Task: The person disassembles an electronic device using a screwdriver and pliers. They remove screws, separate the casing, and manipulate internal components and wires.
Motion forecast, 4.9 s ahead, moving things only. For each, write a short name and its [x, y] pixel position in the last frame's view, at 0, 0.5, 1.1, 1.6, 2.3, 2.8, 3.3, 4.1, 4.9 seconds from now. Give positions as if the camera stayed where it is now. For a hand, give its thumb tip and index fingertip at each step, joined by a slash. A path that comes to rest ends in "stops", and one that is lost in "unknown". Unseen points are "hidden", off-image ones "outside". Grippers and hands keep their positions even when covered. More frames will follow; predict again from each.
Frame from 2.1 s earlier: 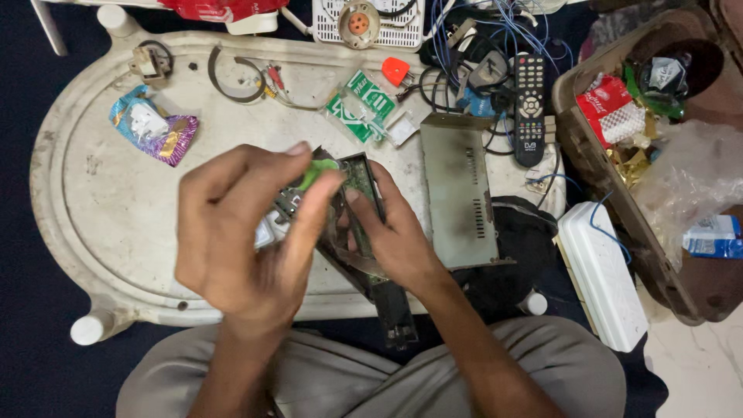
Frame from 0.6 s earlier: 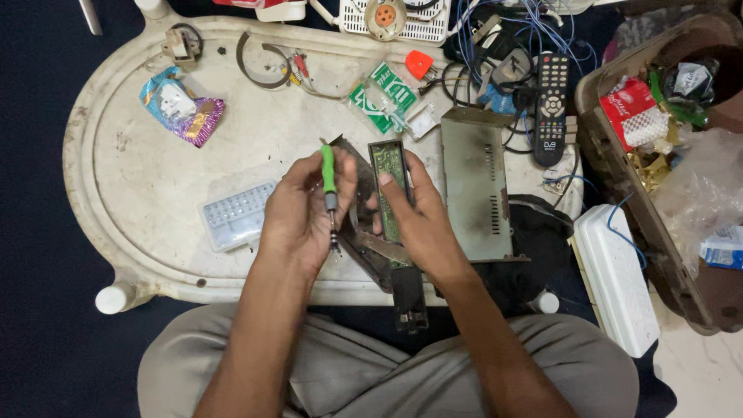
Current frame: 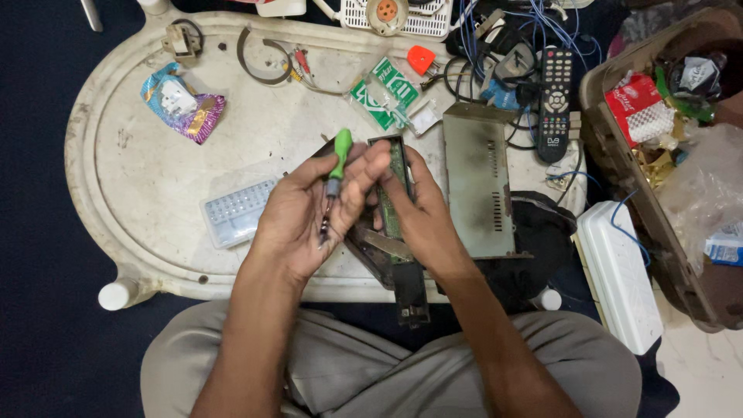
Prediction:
green-handled screwdriver: [336, 176] [337, 159] [287, 171] [301, 173] [293, 169] [387, 209] [381, 210] [351, 197] [332, 188]
long black plastic front panel: [399, 232] [399, 229] [405, 232] [403, 231] [400, 225] [411, 210] [419, 204] stops
narrow orange and green display circuit board: [392, 192] [391, 182] [398, 186] [395, 190] [401, 184] [419, 165] [422, 167] [406, 164] [387, 155]
left hand: [328, 159]/[356, 155] [328, 162]/[354, 155] [279, 212]/[290, 199] [291, 207]/[286, 188] [333, 188]/[325, 172] [401, 255]/[383, 201] [396, 251]/[365, 226] [371, 238]/[370, 205] [354, 213]/[362, 202]
right hand: [383, 172]/[380, 145] [381, 170]/[377, 153] [389, 173]/[388, 150] [386, 180]/[383, 158] [425, 155]/[386, 161] [447, 145]/[405, 135] [457, 142]/[416, 127] [460, 141]/[423, 134] [471, 135]/[417, 136]

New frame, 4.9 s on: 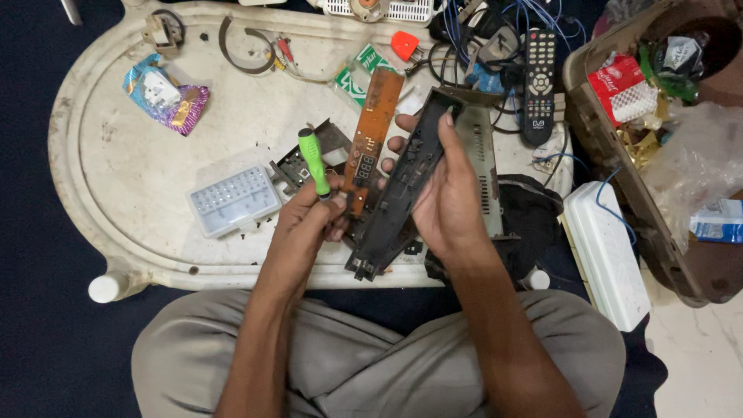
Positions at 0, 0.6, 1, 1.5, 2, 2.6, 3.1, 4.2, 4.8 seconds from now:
green-handled screwdriver: [318, 175] [298, 169] [269, 148] [227, 149] [227, 150] [249, 153] [295, 166] [287, 223] [324, 246]
long black plastic front panel: [405, 186] [399, 192] [391, 196] [332, 230] [314, 235] [380, 201] [398, 192] [437, 146] [436, 141]
narrow orange and green display circuit board: [371, 142] [327, 123] [282, 106] [245, 113] [237, 113] [265, 119] [314, 127] hidden [281, 231]
left hand: [341, 200]/[349, 189] [324, 186]/[335, 171] [294, 162]/[306, 152] [251, 164]/[262, 155] [248, 168]/[259, 161] [275, 176]/[287, 162] [315, 192]/[322, 183] [339, 216]/[346, 194] [372, 217]/[373, 206]
right hand: [452, 118]/[401, 122] [452, 124]/[397, 123] [427, 135]/[381, 127] [310, 218]/[310, 185] [281, 240]/[297, 187] [394, 144]/[358, 140] [432, 131]/[381, 115] [495, 125]/[449, 81] [483, 128]/[439, 83]

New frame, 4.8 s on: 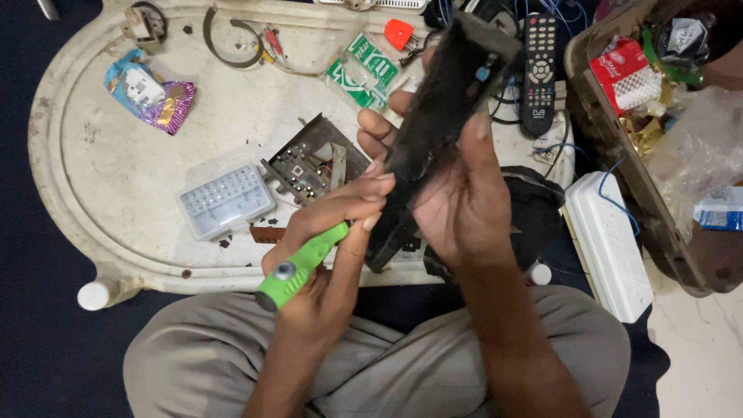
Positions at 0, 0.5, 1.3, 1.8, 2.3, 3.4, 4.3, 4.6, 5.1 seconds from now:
green-handled screwdriver: [316, 251] [276, 222] [252, 218] [361, 206] [393, 211] [296, 225] [255, 179] [245, 186] [241, 199]
long black plastic front panel: [435, 134] [432, 140] [426, 146] [422, 142] [402, 152] [423, 154] [461, 153] [458, 151] [438, 156]
left hand: [367, 218]/[368, 207] [336, 214]/[332, 192] [313, 204]/[306, 185] [368, 224]/[358, 185] [371, 222]/[379, 196] [304, 242]/[291, 240] [286, 190]/[310, 159] [306, 208]/[305, 156] [322, 208]/[301, 171]
right hand: [486, 119]/[438, 69] [482, 122]/[438, 70] [483, 116]/[430, 69] [478, 114]/[422, 75] [449, 121]/[398, 89] [482, 115]/[420, 78] [528, 99]/[492, 68] [528, 96]/[488, 67] [499, 104]/[453, 90]

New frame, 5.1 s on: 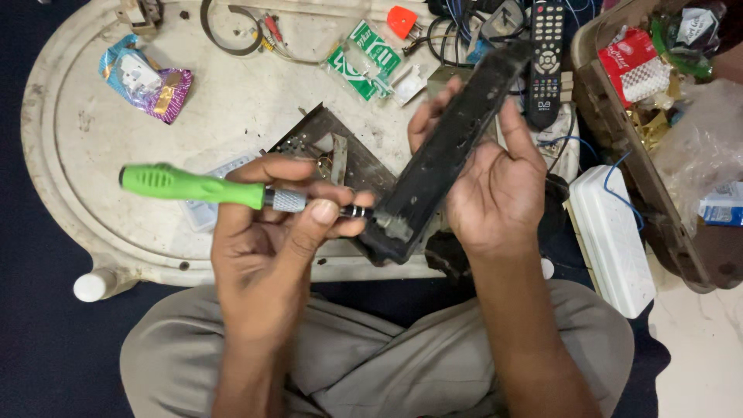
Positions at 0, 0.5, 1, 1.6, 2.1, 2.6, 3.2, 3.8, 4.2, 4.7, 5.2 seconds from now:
green-handled screwdriver: [241, 194] [291, 220] [292, 222] [338, 334] [346, 302] [347, 296] [353, 283] [362, 257] [355, 290] [407, 285] [448, 265]
long black plastic front panel: [447, 151] [424, 167] [375, 134] [355, 127] [356, 129] [361, 131] [369, 136] [403, 120] [393, 122] [374, 134] [339, 138]
left hand: [327, 205]/[305, 165] [366, 216]/[343, 189] [374, 239]/[340, 192] [417, 299]/[412, 267] [389, 270]/[308, 265] [407, 280]/[371, 250] [401, 266]/[300, 263] [347, 290]/[272, 253] [364, 303]/[293, 278] [382, 304]/[377, 234] [441, 288]/[428, 268]
right hand: [513, 97]/[464, 81] [439, 126]/[378, 114] [423, 141]/[375, 79] [427, 168]/[372, 85] [418, 160]/[362, 88] [416, 152]/[360, 84] [406, 151]/[368, 86] [434, 135]/[412, 71] [428, 144]/[403, 70] [413, 149]/[375, 86] [387, 162]/[341, 100]

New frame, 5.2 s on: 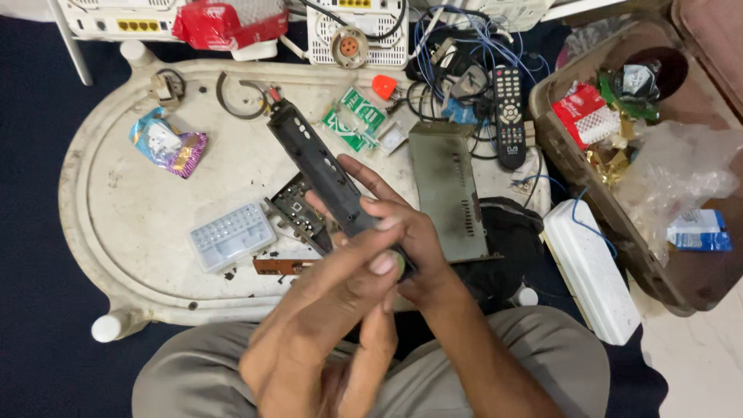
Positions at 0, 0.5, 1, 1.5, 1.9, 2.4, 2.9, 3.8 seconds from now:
green-handled screwdriver: [395, 264] [386, 286] [400, 287] [395, 302] [386, 307] [379, 290] [394, 273] [385, 271]
long black plastic front panel: [333, 186] [339, 188] [338, 191] [340, 202] [336, 206] [338, 201] stops
left hand: [396, 285]/[376, 261] [411, 323]/[397, 292] [413, 326]/[394, 272] [415, 327]/[383, 269] [430, 325]/[413, 321] [419, 353]/[391, 312] [401, 270]/[403, 254] [416, 312]/[408, 284]
right hand: [370, 202]/[335, 157] [373, 201]/[338, 157] [369, 201]/[335, 163] [369, 207]/[335, 170] [364, 206]/[331, 169] [367, 207]/[334, 171] [366, 204]/[334, 174] [360, 197]/[325, 165]

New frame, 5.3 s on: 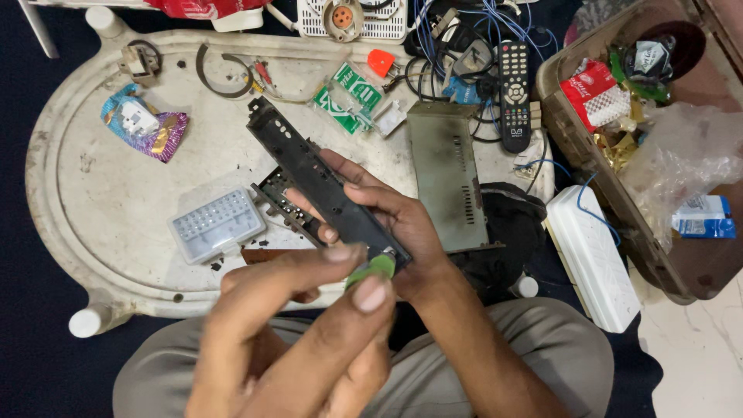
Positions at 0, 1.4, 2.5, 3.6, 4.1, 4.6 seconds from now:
green-handled screwdriver: [373, 272] [368, 278] [373, 294] [313, 272] [304, 262] [326, 257]
left hand: [382, 305]/[377, 292] [414, 321]/[384, 296] [408, 339]/[354, 311] [301, 253]/[215, 243] [321, 249]/[256, 213] [335, 253]/[289, 228]

